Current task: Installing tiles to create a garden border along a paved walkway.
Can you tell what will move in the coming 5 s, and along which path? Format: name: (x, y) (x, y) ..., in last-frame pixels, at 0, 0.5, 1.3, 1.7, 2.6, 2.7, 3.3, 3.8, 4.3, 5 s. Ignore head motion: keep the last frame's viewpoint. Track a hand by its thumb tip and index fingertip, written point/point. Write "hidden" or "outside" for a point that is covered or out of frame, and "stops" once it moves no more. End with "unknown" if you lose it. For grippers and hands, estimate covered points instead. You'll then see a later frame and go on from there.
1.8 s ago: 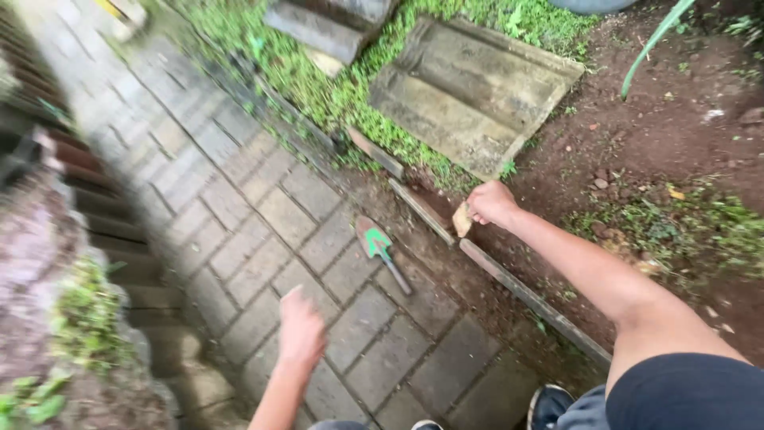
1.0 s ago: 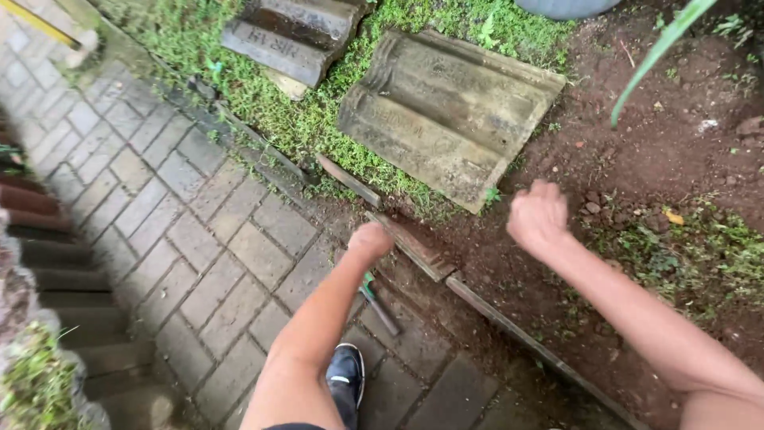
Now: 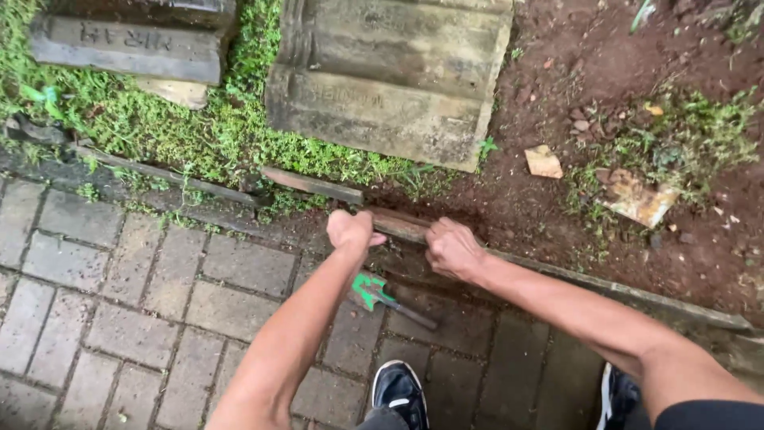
green-painted hand trowel: (377, 294) (377, 294) (397, 275) (425, 229) (387, 221) (416, 216) (422, 224) (441, 234) (432, 226) (431, 221)
reddish-brown ridged roof tile piece: (400, 226) (373, 266) (257, 286) (250, 270) (231, 271) (237, 271) (247, 255) (246, 256) (249, 260) (248, 262)
left hand: (369, 210)/(369, 222) (317, 267)/(318, 266) (210, 268)/(212, 261) (231, 252)/(196, 231) (237, 274)/(188, 252) (242, 274)/(192, 252) (266, 263)/(217, 231) (261, 260)/(213, 231) (259, 267)/(212, 235) (253, 267)/(208, 238)
right hand: (434, 254)/(439, 245) (399, 299)/(399, 291) (427, 290)/(437, 282) (452, 238)/(467, 234) (417, 240)/(416, 233) (448, 233)/(447, 223) (435, 248)/(452, 248) (474, 243)/(464, 217) (464, 231)/(466, 241) (454, 245)/(459, 250)

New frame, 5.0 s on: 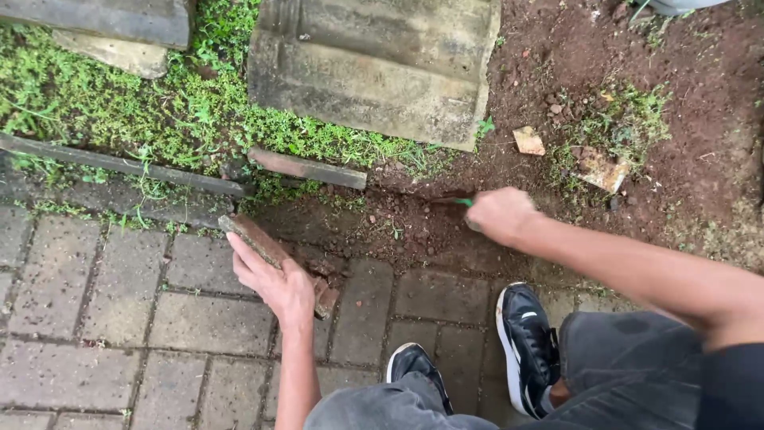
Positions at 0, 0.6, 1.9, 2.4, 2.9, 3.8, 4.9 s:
green-painted hand trowel: (458, 201) (454, 208) (440, 206) (428, 237) (453, 265) (400, 254) (436, 255)
left hand: (280, 265)/(226, 236) (278, 257)/(224, 235) (277, 259)/(226, 241) (279, 262)/(227, 237) (275, 272)/(217, 239) (276, 273)/(217, 242) (271, 280)/(211, 249)
right hand: (492, 221)/(494, 226) (484, 229)/(483, 229) (470, 234)/(467, 226) (455, 254)/(465, 257) (472, 292)/(475, 283) (399, 218)/(394, 219) (463, 284)/(467, 268)

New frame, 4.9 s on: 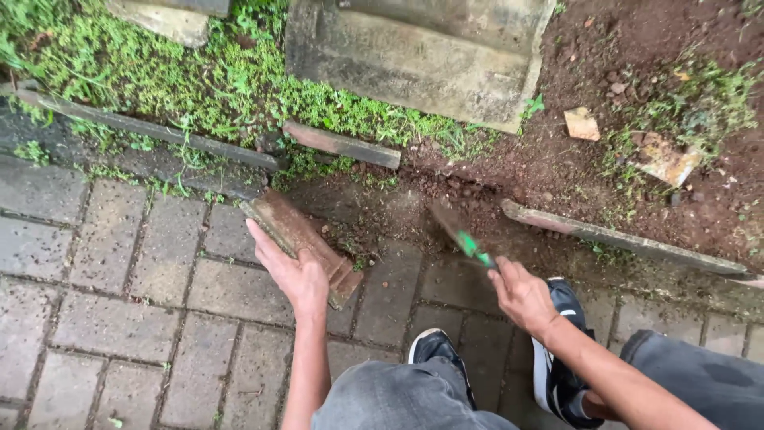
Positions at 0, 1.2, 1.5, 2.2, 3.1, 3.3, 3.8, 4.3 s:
green-painted hand trowel: (467, 242) (471, 215) (465, 225) (447, 293) stops
reddish-brown ridged roof tile piece: (303, 246) (311, 236) (313, 230) (310, 233) (311, 239) (316, 238) (318, 235) (313, 239)
left hand: (299, 255)/(243, 220) (312, 242)/(262, 207) (316, 236)/(262, 202) (313, 237)/(260, 211) (305, 250)/(251, 214) (311, 239)/(260, 207) (320, 237)/(268, 203) (311, 240)/(260, 205)
right hand: (493, 275)/(499, 258) (482, 233)/(475, 237) (489, 252)/(476, 262) (413, 200)/(398, 170) (430, 193)/(440, 191) (444, 214)/(449, 192) (440, 198)/(423, 195) (383, 191)/(399, 177)

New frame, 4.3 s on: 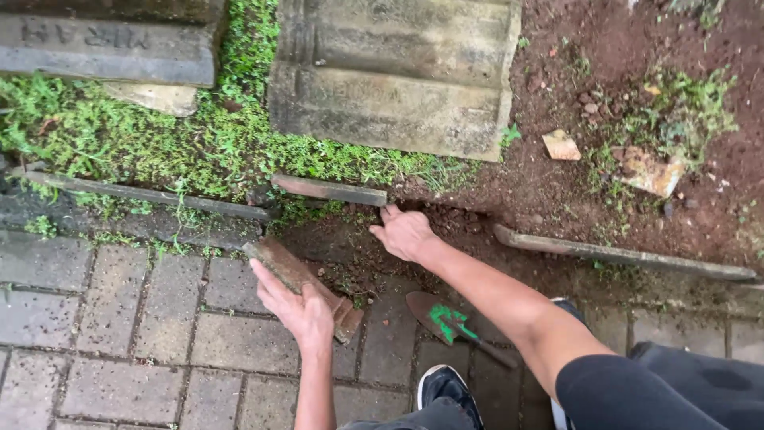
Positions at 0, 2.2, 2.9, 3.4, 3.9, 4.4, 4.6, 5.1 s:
right hand: (374, 228)/(389, 212) (572, 98)/(590, 107) (411, 238)/(428, 214) (448, 229)/(456, 210) (454, 223)/(456, 221) (421, 231)/(416, 220) (415, 236)/(422, 212) (447, 230)/(459, 223)

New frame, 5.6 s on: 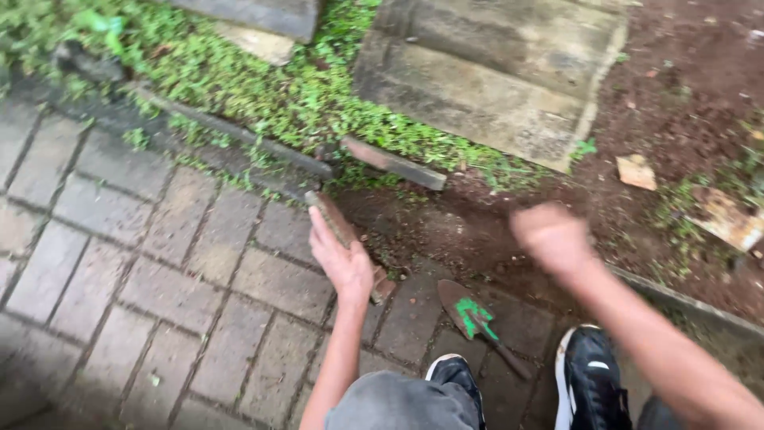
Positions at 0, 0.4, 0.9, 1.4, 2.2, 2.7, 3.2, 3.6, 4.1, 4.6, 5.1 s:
reddish-brown ridged roof tile piece: (349, 242) (349, 242) (347, 240) (342, 254) (510, 233) (511, 241) (522, 222) (525, 214) (533, 199) (505, 196) (509, 201)
left hand: (348, 236)/(309, 208) (348, 245)/(308, 206) (342, 253)/(299, 216) (332, 255)/(302, 248) (490, 236)/(485, 237) (485, 244)/(486, 245) (517, 226)/(509, 222) (522, 215)/(524, 216) (528, 177)/(508, 192) (484, 164)/(467, 181) (484, 171)/(473, 184)
right hand: (542, 221)/(542, 225) (479, 240)/(493, 215) (498, 221)/(510, 223) (668, 173)/(693, 192) (569, 308)/(564, 271) (593, 294)/(586, 270) (599, 260)/(597, 244) (588, 254)/(588, 240) (579, 232)/(594, 232) (552, 218)/(552, 210) (553, 227)/(563, 219)

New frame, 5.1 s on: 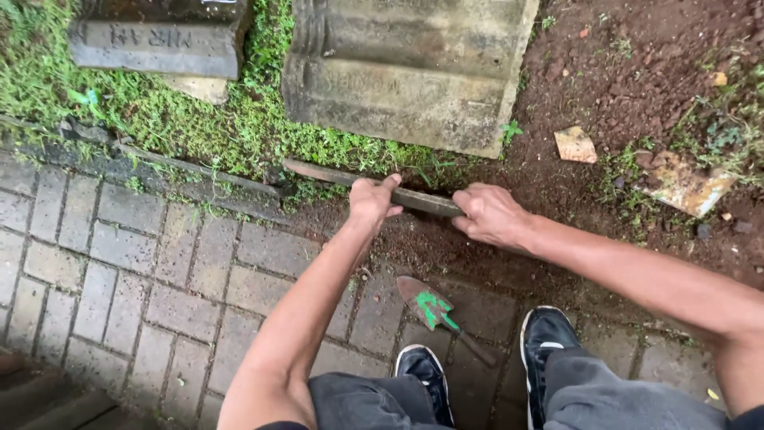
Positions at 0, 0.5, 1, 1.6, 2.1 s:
left hand: (395, 176)/(393, 188) (339, 189)/(340, 172) (352, 189)/(366, 175) (353, 188)/(363, 178) (350, 190)/(356, 186)
right hand: (459, 223)/(468, 214) (450, 211)/(461, 201) (449, 213)/(454, 204) (444, 222)/(456, 207) (437, 216)/(450, 211)

